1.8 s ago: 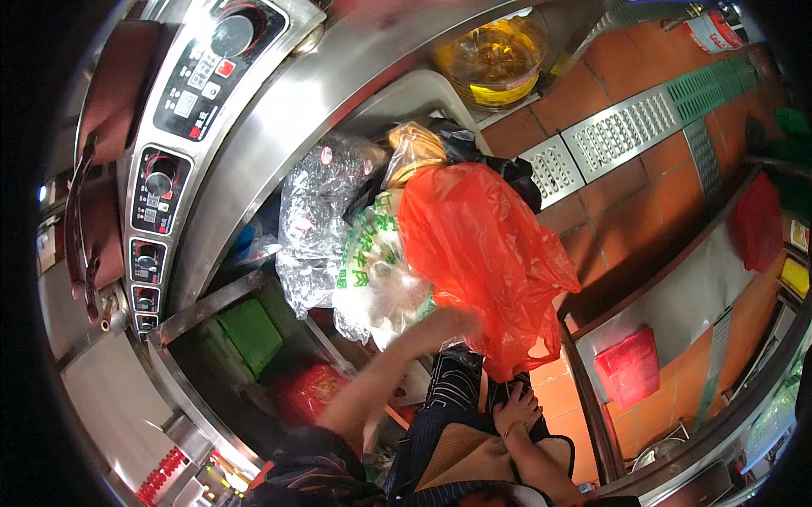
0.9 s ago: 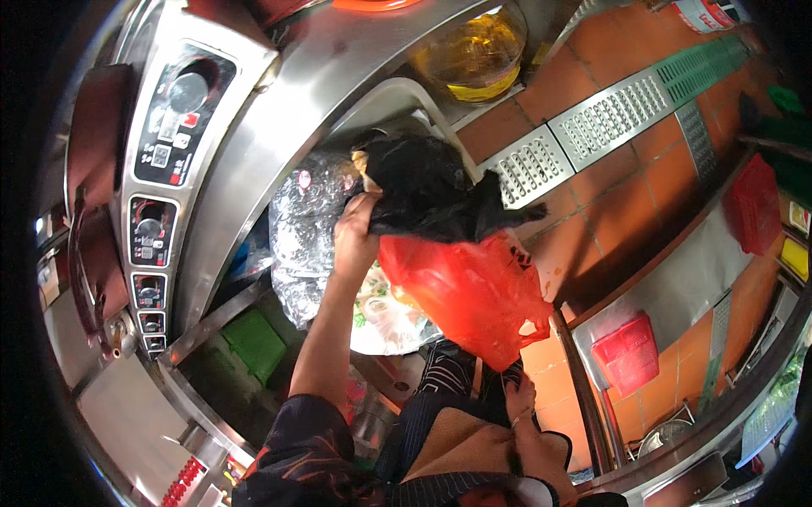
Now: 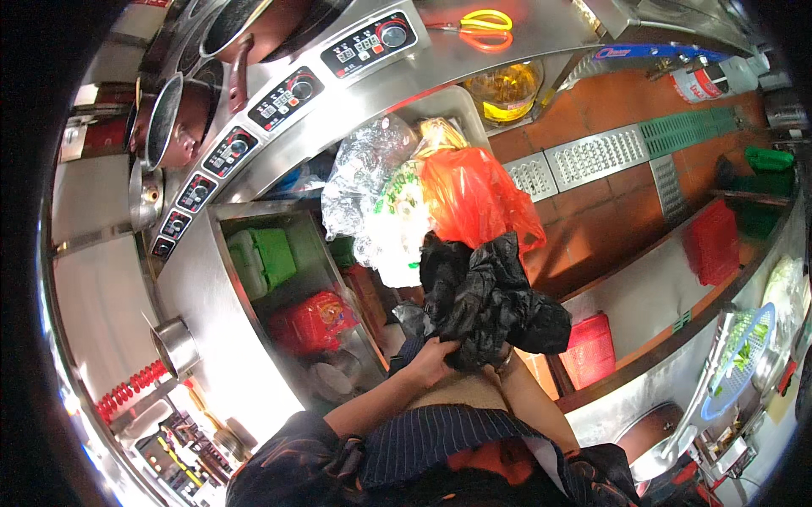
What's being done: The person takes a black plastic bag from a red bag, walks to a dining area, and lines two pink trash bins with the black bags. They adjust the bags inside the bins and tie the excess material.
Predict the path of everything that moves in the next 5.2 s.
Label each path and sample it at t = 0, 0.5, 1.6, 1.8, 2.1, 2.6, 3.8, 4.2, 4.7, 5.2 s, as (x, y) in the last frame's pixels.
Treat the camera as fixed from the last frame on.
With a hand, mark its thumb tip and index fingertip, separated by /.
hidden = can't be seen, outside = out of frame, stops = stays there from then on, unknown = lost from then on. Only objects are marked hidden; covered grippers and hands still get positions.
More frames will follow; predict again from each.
bunch of black plastic bags: (482, 298) (434, 293) (409, 283) (391, 277) (419, 271) (446, 307) (675, 506) outside outside outside
left hand: (472, 352)/(476, 340) (444, 354)/(442, 342) (288, 344)/(262, 323) (288, 343)/(261, 322) (288, 344)/(262, 323) (283, 340)/(256, 321) (540, 361)/(541, 354) (557, 410)/(558, 403) (566, 452)/(566, 447) (599, 465)/(599, 461)
right hand: (482, 311)/(478, 302) (435, 333)/(438, 314) (416, 317)/(415, 295) (401, 310)/(401, 289) (423, 307)/(427, 287) (448, 341)/(458, 315) outside/(641, 506) outside outside outside

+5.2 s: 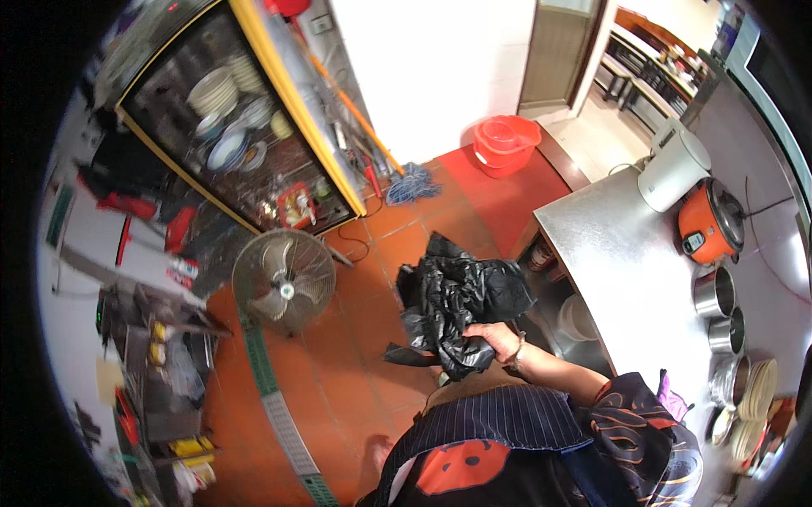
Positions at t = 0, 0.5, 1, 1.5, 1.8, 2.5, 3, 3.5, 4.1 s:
bunch of black plastic bags: (453, 307) (458, 184) (493, 108) (548, 105) (589, 99) (643, 86) (674, 96) (697, 116) (737, 155)
left hand: (383, 429)/(383, 428) (433, 201)/(433, 192) (475, 129)/(483, 123) (537, 108)/(543, 105) (567, 107)/(575, 104) (628, 87)/(632, 90) (662, 92)/(666, 101) (683, 112)/(685, 121) (735, 148)/(733, 153)
right hand: (462, 331)/(457, 327) (455, 202)/(458, 198) (470, 122)/(484, 134) (546, 105)/(544, 117) (581, 97)/(582, 107) (640, 81)/(639, 85) (668, 97)/(670, 97) (699, 113)/(698, 113) (737, 158)/(737, 157)

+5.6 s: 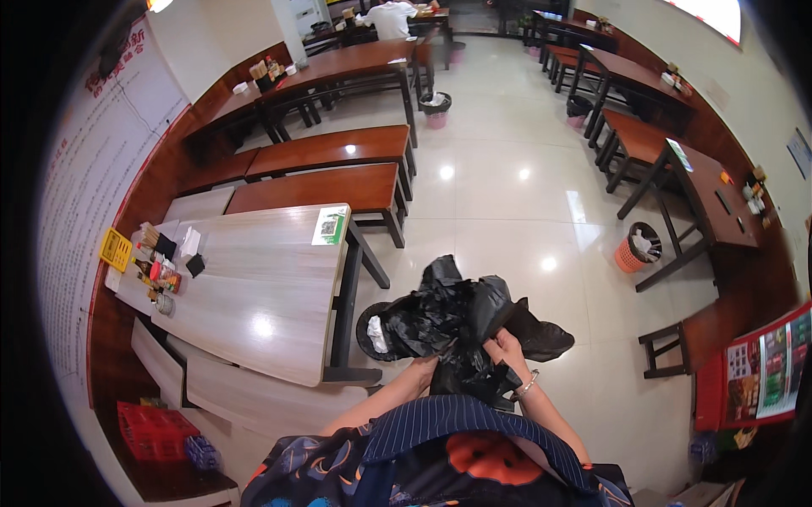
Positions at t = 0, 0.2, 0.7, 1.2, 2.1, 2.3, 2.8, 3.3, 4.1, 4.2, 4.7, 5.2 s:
bunch of black plastic bags: (459, 323) (450, 284) (428, 161) (448, 108) (477, 111) (473, 121) (472, 172) (468, 142) (429, 137) (427, 134) (436, 129) (435, 134)
left hand: (450, 339)/(456, 338) (432, 282)/(442, 283) (413, 155)/(423, 157) (447, 105)/(449, 109) (477, 110)/(476, 119) (470, 120)/(469, 128) (481, 167)/(480, 171) (475, 134)/(474, 147) (439, 119)/(442, 119) (436, 117)/(440, 119) (434, 121)/(440, 120) (422, 129)/(427, 127)
right hand: (484, 335)/(481, 331) (496, 281)/(493, 273) (499, 182)/(495, 187) (496, 97)/(495, 103) (458, 109)/(468, 114) (455, 117)/(464, 121) (456, 184)/(460, 187) (444, 148)/(459, 157) (435, 152)/(439, 150) (434, 147)/(438, 145) (423, 139)/(429, 143) (428, 142)/(428, 146)

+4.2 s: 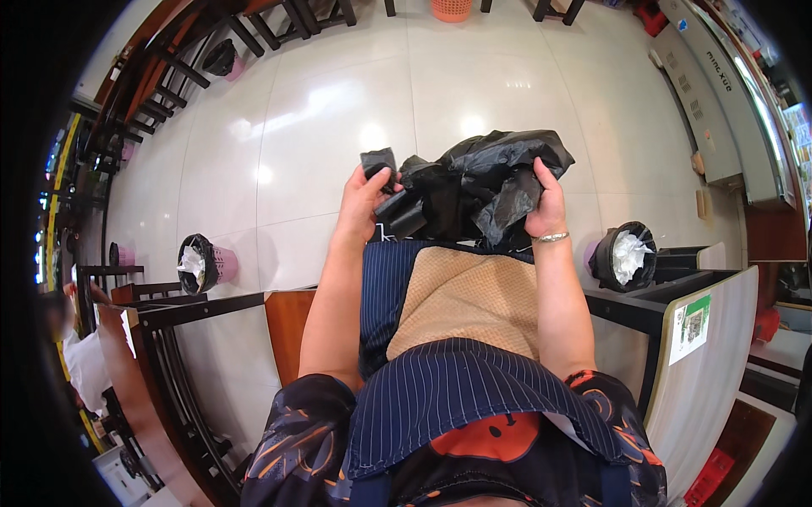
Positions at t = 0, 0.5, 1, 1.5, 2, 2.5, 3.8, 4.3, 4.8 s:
bunch of black plastic bags: (466, 188) (455, 163) (462, 167) (451, 193) (465, 200) (454, 211) (467, 212) (441, 201) (359, 179)
single black plastic bag: hidden hidden hidden hidden hidden hidden (479, 216) (484, 206) (551, 226)
left hand: (390, 172)/(392, 165) (406, 176)/(400, 163) (433, 208)/(445, 187) (417, 207)/(424, 202) (430, 220)/(446, 202) (440, 219)/(448, 207) (453, 220)/(456, 202) (430, 204)/(439, 182) (308, 200)/(298, 187)
right hand: (540, 158)/(522, 153) (507, 186)/(498, 180) (484, 185)/(489, 187) (550, 240)/(530, 236) (510, 183)/(508, 186) (499, 191)/(501, 194) (500, 182)/(505, 183) (542, 160)/(544, 164) (610, 187)/(604, 187)

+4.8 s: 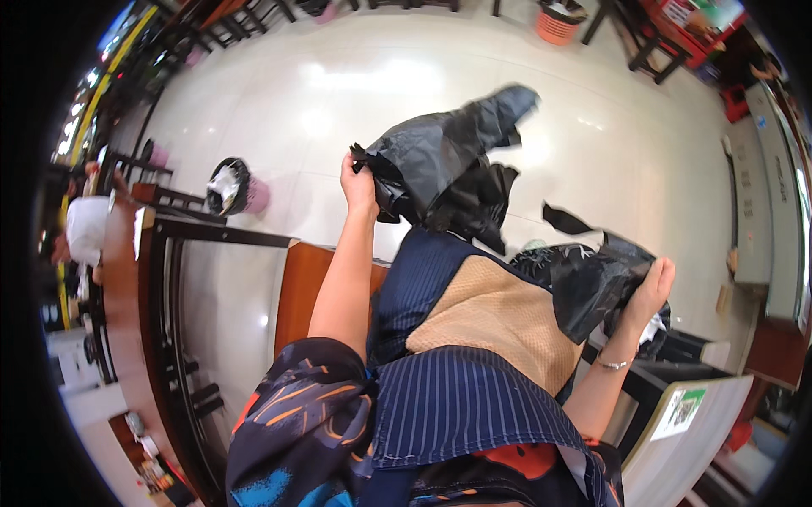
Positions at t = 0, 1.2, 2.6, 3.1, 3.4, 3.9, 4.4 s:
bunch of black plastic bags: (438, 165) (332, 319) stops
single black plastic bag: (596, 276) (510, 209) (560, 213) (550, 218) (543, 225) (543, 230) (514, 219)
left hand: (374, 165)/(368, 148) (325, 373)/(319, 366) (539, 281)/(551, 234) (535, 259)/(536, 216) (546, 249)/(547, 241) (523, 228)/(523, 222) (476, 169)/(487, 164)
right hand: (661, 261)/(656, 259) (587, 180)/(580, 178) (559, 245)/(557, 245) (557, 244)/(561, 252) (547, 248)/(557, 256) (587, 245)/(589, 254) (573, 252)/(582, 240)

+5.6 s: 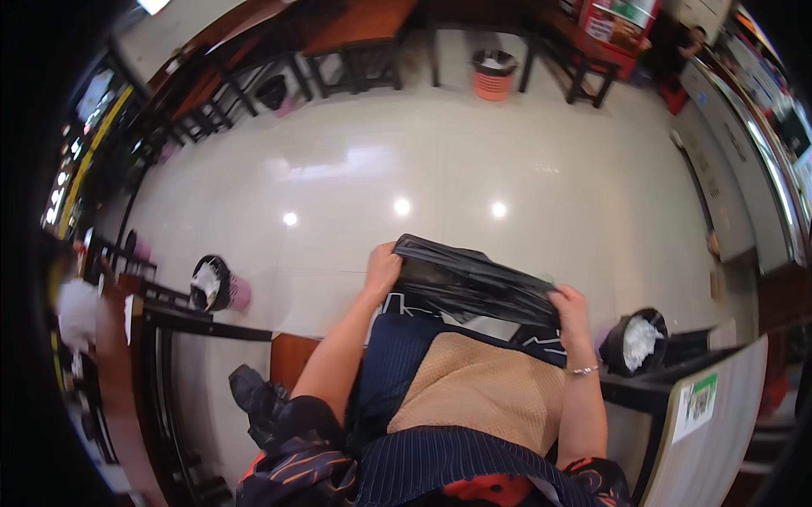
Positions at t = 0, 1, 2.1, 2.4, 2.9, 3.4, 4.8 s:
single black plastic bag: (472, 281) (478, 239) (497, 227) (456, 289) (452, 273) (456, 267) (479, 249)
pink trash bin with black liner and tissues: (633, 342) (633, 342) (633, 342) (633, 342) (634, 344) (612, 278) (503, 203)
left hand: (402, 255)/(404, 253) (401, 187)/(403, 185) (436, 241)/(440, 243) (413, 241)/(418, 242) (412, 227)/(410, 232) (417, 226)/(422, 218) (460, 203)/(464, 203)
right hand: (549, 292)/(545, 296) (565, 218)/(563, 210) (535, 270)/(534, 265) (532, 285)/(530, 284) (622, 356)/(603, 356) (608, 319)/(605, 320) (545, 248)/(544, 249)

